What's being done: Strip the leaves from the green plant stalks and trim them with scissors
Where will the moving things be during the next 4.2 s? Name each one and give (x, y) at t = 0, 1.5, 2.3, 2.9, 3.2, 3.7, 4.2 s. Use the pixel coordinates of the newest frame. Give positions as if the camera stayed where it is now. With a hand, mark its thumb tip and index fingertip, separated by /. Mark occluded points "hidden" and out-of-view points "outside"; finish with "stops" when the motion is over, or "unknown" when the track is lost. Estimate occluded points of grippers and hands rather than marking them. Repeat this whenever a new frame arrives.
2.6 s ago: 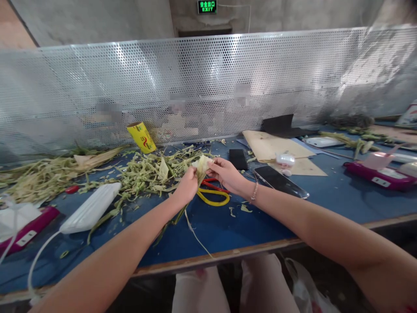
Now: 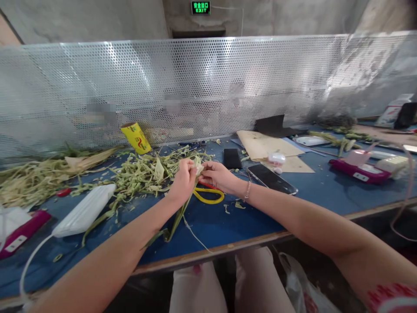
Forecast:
pale green corn husk leaf: (191, 187) (211, 202) (213, 204) (215, 206) (214, 205) (214, 202) (212, 199)
left hand: (194, 170)/(193, 166) (198, 176)/(201, 175) (200, 176)/(200, 178) (201, 177)/(201, 181) (198, 178)/(199, 181) (200, 175)/(201, 178) (199, 172)/(199, 174)
right hand: (199, 174)/(201, 171) (202, 173)/(204, 177) (203, 174)/(210, 178) (206, 176)/(210, 179) (206, 175)/(209, 179) (205, 171)/(212, 175) (205, 171)/(213, 175)

